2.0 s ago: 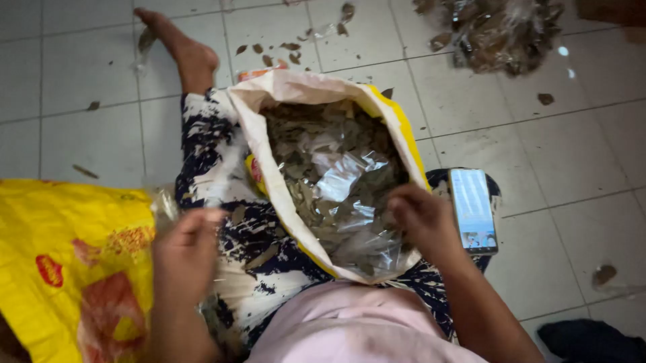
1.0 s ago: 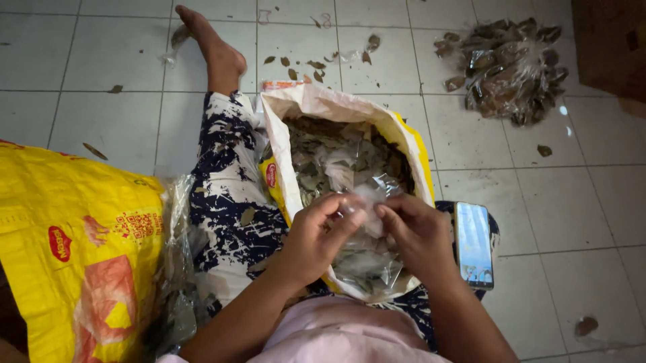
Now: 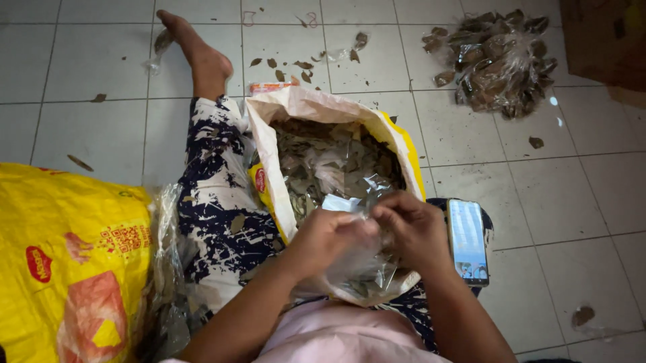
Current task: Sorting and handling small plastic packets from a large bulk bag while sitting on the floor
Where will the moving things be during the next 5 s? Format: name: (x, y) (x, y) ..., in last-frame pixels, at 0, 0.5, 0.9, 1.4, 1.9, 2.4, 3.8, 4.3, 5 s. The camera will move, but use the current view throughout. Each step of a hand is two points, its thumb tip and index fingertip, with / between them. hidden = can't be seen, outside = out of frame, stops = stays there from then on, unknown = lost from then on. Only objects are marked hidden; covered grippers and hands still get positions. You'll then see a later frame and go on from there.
small clear plastic packet: (358, 237) (371, 239) (368, 244) (355, 275) (347, 254) (308, 234) (339, 181) (331, 184) (338, 196)
left hand: (366, 235)/(373, 242) (383, 243)/(385, 232) (366, 254)/(366, 241) (353, 275)/(363, 259) (350, 246)/(354, 240) (310, 230)/(318, 230) (355, 192)/(347, 177) (350, 198)/(343, 176) (353, 208)/(355, 203)
right hand: (373, 212)/(376, 211) (386, 219)/(387, 200) (367, 243)/(384, 233) (369, 283)/(405, 294) (331, 153)/(328, 144) (309, 136)/(310, 138) (359, 203)/(363, 201) (373, 195)/(374, 188) (367, 191)/(373, 186)

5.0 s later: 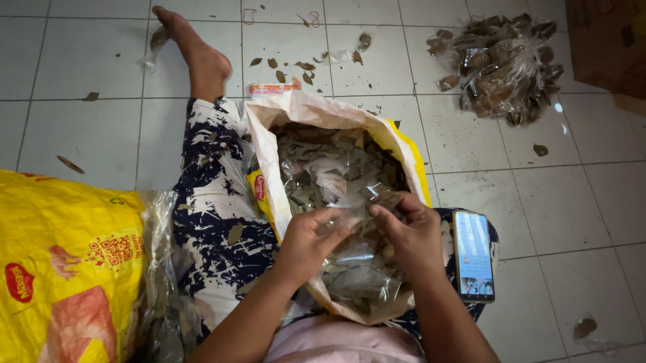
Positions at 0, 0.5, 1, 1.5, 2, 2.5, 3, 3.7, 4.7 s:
small clear plastic packet: (341, 214) (319, 197) (333, 205) (327, 203) (334, 209) (351, 229) (348, 234) (362, 276) (346, 215)
bunch of dried bay leaves: (385, 203) (395, 196) (368, 212) (377, 213) (364, 218) (409, 212) (367, 224) (352, 276) (336, 217)
left hand: (357, 227)/(359, 221) (340, 215)/(334, 224) (357, 226)/(347, 235) (350, 215)/(343, 230) (355, 226)/(362, 228) (364, 258)/(366, 248) (364, 264)/(376, 239) (363, 301)/(355, 294) (359, 235)/(347, 238)
right hand: (371, 207)/(377, 202) (384, 199)/(394, 181) (357, 228)/(365, 213) (361, 224)/(374, 197) (352, 230)/(365, 224) (401, 221)/(410, 220) (371, 234)/(376, 224) (375, 274)/(388, 275) (392, 218)/(397, 205)

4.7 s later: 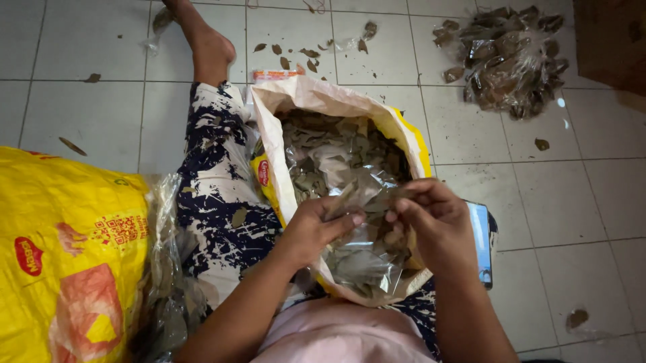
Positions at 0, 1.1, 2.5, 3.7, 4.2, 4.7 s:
small clear plastic packet: (353, 200) (389, 213) (377, 207) (321, 261) (348, 240) (229, 150)
bunch of dried bay leaves: (343, 202) (379, 217) hidden hidden hidden hidden
left hand: (366, 219)/(354, 222) (363, 240)/(362, 208) (362, 262)/(364, 273) (326, 257)/(333, 243) (343, 252)/(346, 261) (214, 203)/(222, 204)
right hand: (399, 203)/(404, 191) (446, 231)/(439, 205) (349, 243)/(343, 243) (352, 268)/(337, 260) (358, 242)/(357, 239) (350, 192)/(350, 188)

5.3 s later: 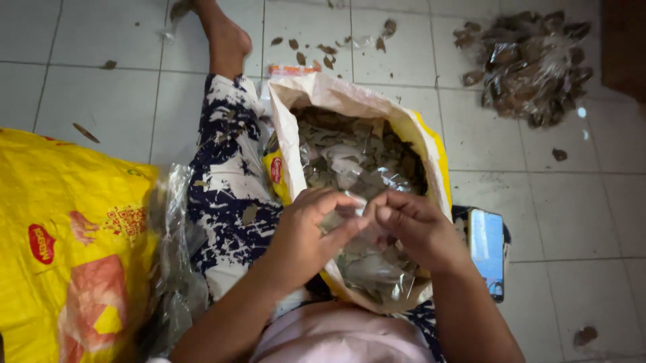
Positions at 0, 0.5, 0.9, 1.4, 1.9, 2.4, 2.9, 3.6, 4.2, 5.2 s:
small clear plastic packet: (365, 217) (380, 249) (390, 271) (389, 302) (343, 337) (314, 250) (345, 236) (351, 258) (347, 255) (330, 227)
bunch of dried bay leaves: hidden hidden hidden hidden hidden (356, 213) (408, 224) (362, 248) (334, 252) (323, 229)
left hand: (369, 223)/(362, 207) (388, 247)/(386, 245) (385, 273)/(384, 267) (378, 301)/(373, 291) (363, 351)/(380, 354) (323, 256)/(325, 253) (338, 257)/(344, 245) (344, 272)/(347, 264) (345, 275)/(333, 268) (338, 249)/(338, 239)
right hand: (379, 213)/(370, 218) (386, 236)/(398, 243) (411, 274)/(406, 267) (409, 306)/(408, 289) (371, 279)/(381, 285) (345, 220)/(356, 208) (410, 237)/(408, 228) (370, 246)/(373, 245) (376, 238)/(366, 233) (374, 200)/(370, 195)

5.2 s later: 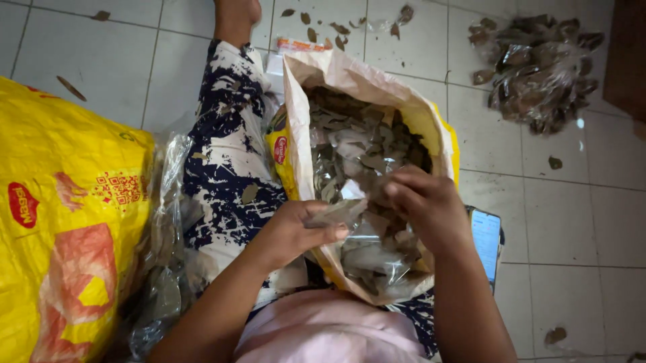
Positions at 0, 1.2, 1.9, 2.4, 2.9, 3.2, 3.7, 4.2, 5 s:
small clear plastic packet: (340, 214) (364, 234) (372, 236) (374, 238) (367, 238) (369, 237) (377, 228) (370, 238) (379, 250)
bunch of dried bay leaves: (333, 216) (353, 234) (356, 235) (356, 237) (357, 242) (361, 240) (363, 229) (359, 239) (361, 248)
left hand: (347, 237)/(347, 227) (366, 257)/(352, 252) (366, 257)/(363, 254) (367, 257)/(366, 251) (359, 262)/(369, 248) (364, 255)/(371, 247) (374, 246)/(371, 244) (379, 260)/(375, 256) (370, 266)/(366, 260)
right hand: (388, 191)/(384, 185) (406, 240)/(416, 205) (421, 237)/(419, 229) (418, 240)/(420, 228) (413, 240)/(416, 238) (427, 242)/(429, 237) (420, 234)/(418, 237) (412, 238)/(411, 224) (415, 250)/(418, 229)

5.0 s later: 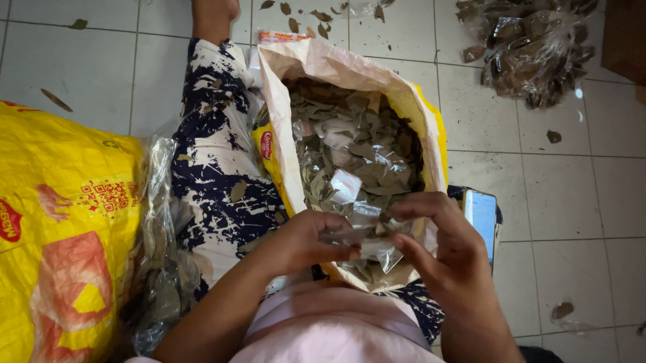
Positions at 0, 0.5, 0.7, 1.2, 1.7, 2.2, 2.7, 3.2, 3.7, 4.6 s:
small clear plastic packet: (363, 239) (359, 268) (354, 272) (357, 234) (357, 227) (370, 210) (360, 207) (370, 219) (371, 222) (292, 230)
bunch of dried bay leaves: (348, 238) (348, 268) (341, 272) (338, 235) (341, 227) hidden hidden hidden hidden hidden
left hand: (358, 256)/(354, 249) (347, 295)/(338, 285) (347, 299)/(322, 276) (346, 252)/(345, 255) (346, 241)/(358, 248) (373, 219)/(362, 209) (377, 238)/(378, 234) (359, 217)/(363, 213) (374, 241)/(372, 237) (372, 262)/(370, 260)
right hand: (394, 237)/(397, 214) (384, 276)/(373, 252) (371, 266)/(379, 268) (391, 235)/(390, 221) (446, 215)/(448, 180) (382, 210)/(384, 198) (384, 229)/(387, 221) (391, 225)/(395, 209) (374, 232)/(384, 227) (353, 241)/(354, 234)

